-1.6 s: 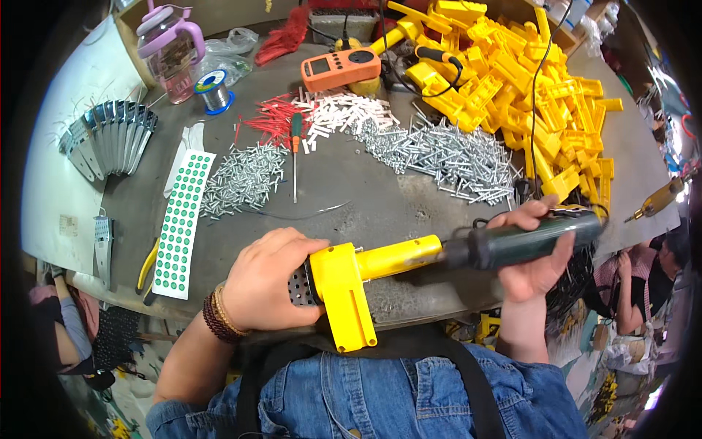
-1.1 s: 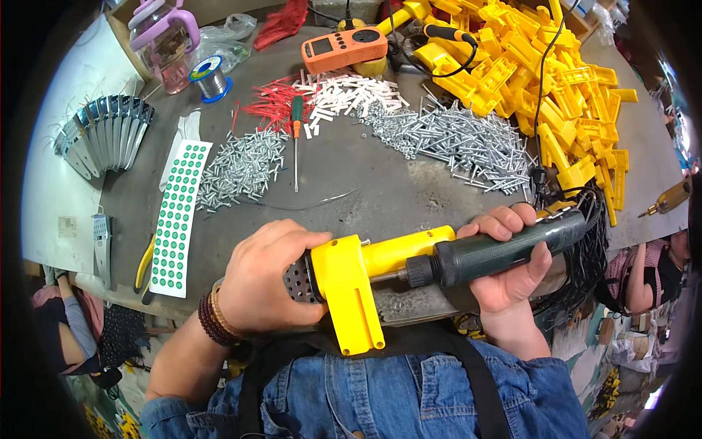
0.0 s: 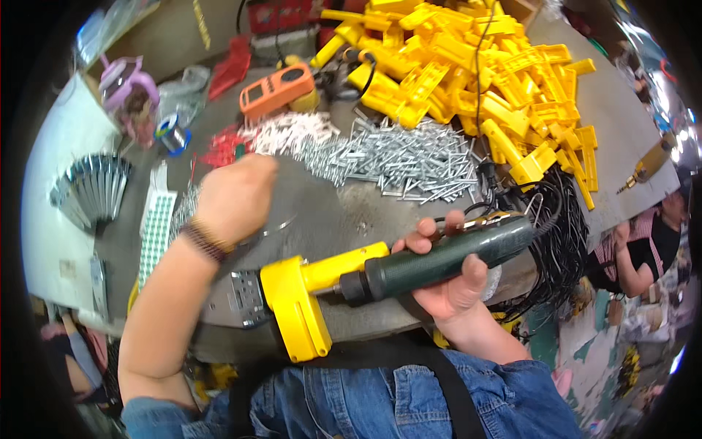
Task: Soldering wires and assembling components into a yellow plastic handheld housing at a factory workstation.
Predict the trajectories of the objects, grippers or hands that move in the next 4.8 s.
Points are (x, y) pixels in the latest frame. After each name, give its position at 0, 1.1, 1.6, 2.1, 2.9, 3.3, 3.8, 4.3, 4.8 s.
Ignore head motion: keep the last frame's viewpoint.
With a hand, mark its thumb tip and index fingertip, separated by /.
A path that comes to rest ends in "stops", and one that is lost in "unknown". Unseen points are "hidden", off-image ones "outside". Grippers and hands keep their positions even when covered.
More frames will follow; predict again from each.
yellow pipe welder with metal plate and cord: (294, 296) (308, 291) (282, 293) (288, 289) (292, 291) stops
dark green electric screwdriver: (439, 261) (439, 262) (437, 264) (455, 261) (455, 263) (455, 263) (452, 253) (450, 253) (447, 250)
left hand: (265, 189)/(265, 187) (270, 320)/(260, 310) (247, 316)/(242, 308) (247, 313)/(237, 292) (249, 295)/(249, 270) (248, 301)/(248, 289) (252, 304)/(247, 307) (255, 308)/(251, 302) (255, 303)/(251, 293)
right hand: (475, 268)/(459, 213) (493, 264)/(474, 212) (454, 266)/(441, 215) (449, 266)/(437, 217) (453, 268)/(439, 220) (452, 269)/(443, 226) (447, 258)/(442, 222) (448, 261)/(439, 212) (445, 257)/(440, 216)

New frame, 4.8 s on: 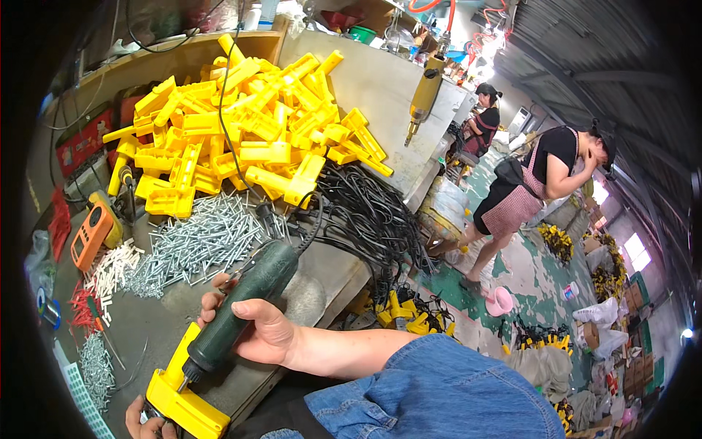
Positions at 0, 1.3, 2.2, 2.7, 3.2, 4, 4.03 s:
yellow pipe welder with metal plate and cord: (179, 397) (168, 407) stops
dark green electric screwdriver: (241, 305) (245, 321) (256, 316) (251, 321) (246, 328) (241, 301) (240, 300)
left hand: (168, 423)/(161, 418) (185, 425)/(176, 428) unknown
right hand: (240, 312)/(222, 283) (272, 309)/(247, 273) (276, 303)/(248, 265) (275, 304)/(245, 268) (272, 311)/(242, 277) (269, 283)/(245, 249) (264, 276)/(241, 244)

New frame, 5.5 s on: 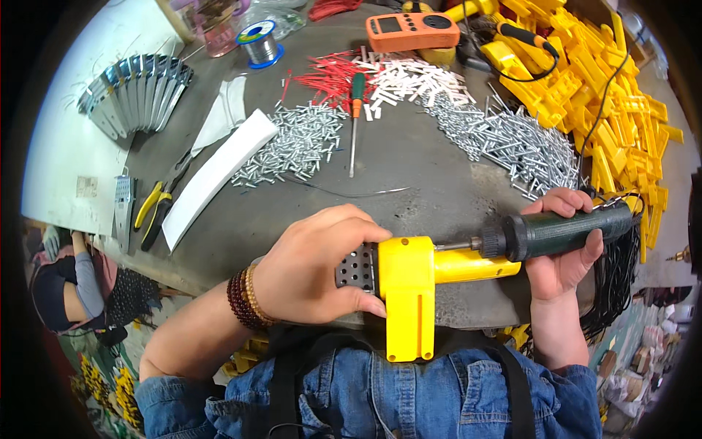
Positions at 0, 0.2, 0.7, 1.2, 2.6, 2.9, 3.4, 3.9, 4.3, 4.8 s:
yellow pipe welder with metal plate and cord: (408, 280) (411, 282) (413, 282) (404, 273) (414, 272) (396, 272) (396, 270) (394, 269) (398, 272) (412, 272)
dark green electric screwdriver: (554, 234) (557, 229) (545, 221) (553, 225) (556, 224) (569, 222) (575, 226) (576, 225) (569, 224) (565, 227)
left hand: (378, 309)/(385, 235) (373, 307)/(391, 241) (373, 303)/(390, 247) (393, 218)/(405, 186) (359, 253)/(353, 242) (347, 259)/(344, 248) (344, 253)/(345, 241) (344, 251)/(342, 238) (351, 253)/(351, 239) (361, 252)/(363, 242)
right hand: (603, 242)/(592, 204) (598, 238)/(591, 191) (592, 232)/(580, 191) (596, 251)/(585, 181) (603, 237)/(595, 194) (587, 240)/(578, 179) (582, 243)/(581, 187) (582, 244)/(579, 183) (583, 245)/(583, 191) (587, 241)/(583, 192)

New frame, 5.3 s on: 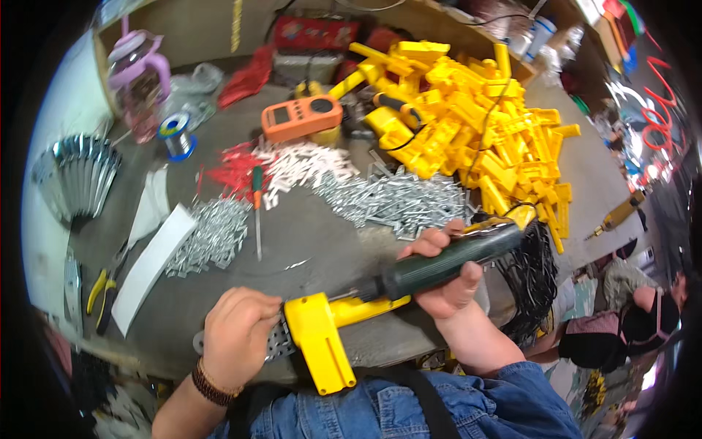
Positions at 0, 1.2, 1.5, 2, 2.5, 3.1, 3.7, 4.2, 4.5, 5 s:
yellow pipe welder with metal plate and cord: (315, 329) (316, 330) (311, 326) (169, 265) (181, 261) (199, 435) (190, 436) hidden hidden hidden
dark green electric screwdriver: (448, 261) (556, 175) (540, 213) stops
metal heating plate with wires: (73, 291) (73, 291) (73, 291) (73, 291) (73, 291) (73, 291) (73, 291) (62, 277) (224, 326) (239, 341)
left hand: (272, 317)/(271, 314) (293, 357)/(277, 302) (280, 355)/(271, 301) (151, 303)/(151, 281) (202, 328)/(155, 277) (174, 427)/(174, 422) outside/(180, 433) (73, 288)/(61, 282) (207, 351)/(193, 303) (299, 332)/(297, 327)
right hand: (474, 273)/(460, 228) (585, 150)/(543, 124) (493, 225)/(486, 213) (345, 115)/(345, 102) (322, 89)/(324, 81) outside unknown

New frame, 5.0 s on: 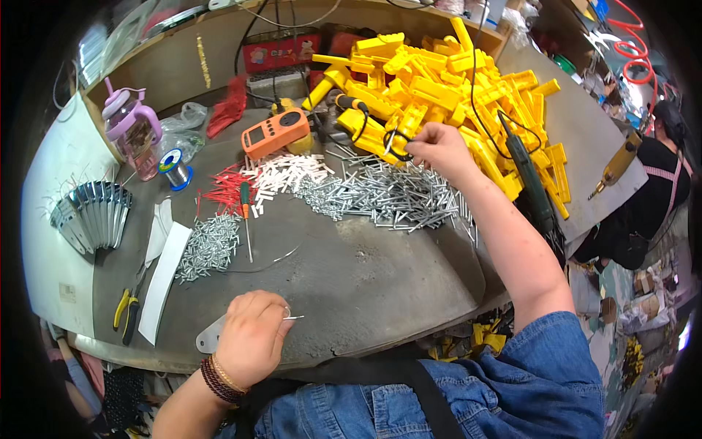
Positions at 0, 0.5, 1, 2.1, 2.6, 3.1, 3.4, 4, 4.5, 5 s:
metal heating plate with wires: (233, 329) (249, 326) (242, 331) (268, 328) (275, 329) (272, 324) stops
black spacer ring: (397, 145) (410, 159) (440, 160) (295, 325) (295, 329) (294, 322) (294, 322) (294, 322) (294, 322) hidden
yellow plastic housing half: hidden hidden hidden hidden (496, 118) (454, 96) (253, 223) (241, 287) (231, 313) (265, 285)
left hand: (288, 322)/(286, 317) (313, 306)/(319, 300) (313, 307)/(312, 300) (311, 344)/(296, 304) (312, 346)/(300, 302) (306, 318)/(285, 273) (237, 245)/(227, 220) (233, 318)/(205, 281) (226, 349)/(213, 302) (282, 329)/(264, 282)
right hand: (407, 149)/(413, 147) (419, 154)/(423, 150) (426, 152)/(431, 148) (358, 300)/(354, 292) (493, 119)/(492, 119) (463, 102)/(468, 104) (426, 184)/(424, 180) (422, 226)/(424, 219) (414, 175)/(412, 166) (332, 293)/(329, 273)

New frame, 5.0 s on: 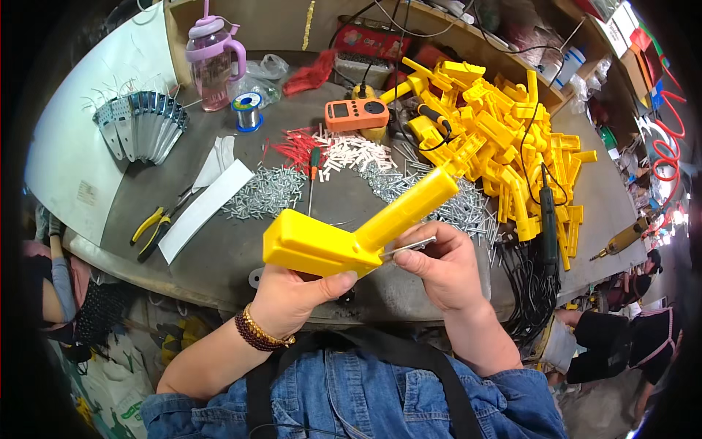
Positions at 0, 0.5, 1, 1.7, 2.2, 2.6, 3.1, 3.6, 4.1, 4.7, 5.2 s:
dark green electric screwdriver: (548, 225) (548, 225) (548, 225) (548, 225) (548, 225) (551, 219) (561, 247) (477, 281) (470, 283) (468, 286) (465, 286)
metal heating plate with wires: (261, 279) (261, 279) (261, 279) (291, 283) (287, 283) (279, 282) (273, 278) (279, 283) (277, 284) (292, 289) (315, 285)
yellow plastic housing half: (346, 239) (332, 242) (342, 262) (392, 264) (362, 267) (363, 275) (363, 273) (373, 273) (370, 274) (364, 267) (364, 267)
long silver screw: hidden (412, 273) (367, 268) hidden hidden hidden hidden hidden hidden hidden hidden
left hand: (350, 280)/(342, 237) (336, 277)/(322, 242) (355, 280)/(336, 264) (352, 311)/(351, 257) (352, 304)/(349, 251) (373, 308)/(364, 269) (371, 298)/(366, 265) (378, 295)/(377, 263) (375, 294)/(376, 262) (350, 171)/(351, 168) (321, 268)/(321, 262)
right hand: (403, 260)/(404, 244) (408, 269)/(431, 241) (362, 283)/(371, 259) (431, 284)/(414, 261) (399, 289)/(386, 268) (533, 237)/(548, 220) (551, 259)/(550, 229) (508, 266)/(500, 250) (500, 275)/(486, 251) (493, 283)/(485, 259) (493, 284)/(489, 256)

